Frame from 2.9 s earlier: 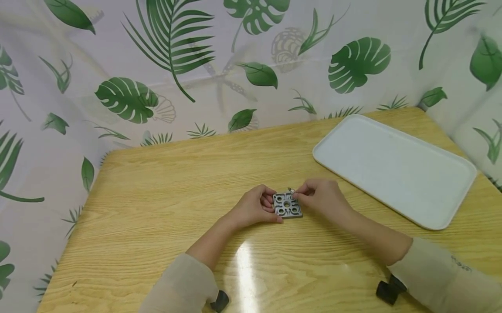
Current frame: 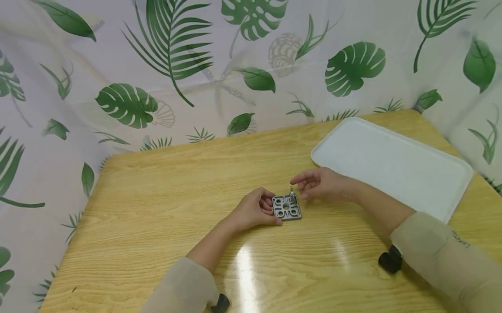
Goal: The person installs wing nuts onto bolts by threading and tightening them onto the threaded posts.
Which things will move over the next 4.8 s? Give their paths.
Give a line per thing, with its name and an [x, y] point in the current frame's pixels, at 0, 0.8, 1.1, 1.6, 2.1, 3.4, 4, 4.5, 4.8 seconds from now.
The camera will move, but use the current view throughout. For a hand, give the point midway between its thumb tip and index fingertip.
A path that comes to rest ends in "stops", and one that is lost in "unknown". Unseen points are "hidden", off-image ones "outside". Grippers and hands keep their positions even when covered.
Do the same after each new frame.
right hand: [300, 187] [294, 190] [296, 191] [296, 193] [295, 197] [295, 192] [295, 191] [297, 196] [300, 195]

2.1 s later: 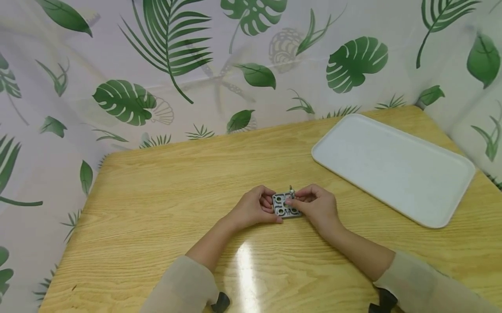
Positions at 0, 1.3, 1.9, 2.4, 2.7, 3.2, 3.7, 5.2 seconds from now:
right hand: [296, 194] [295, 190] [295, 189] [298, 194] [300, 193] [299, 187] [296, 189] [303, 185]

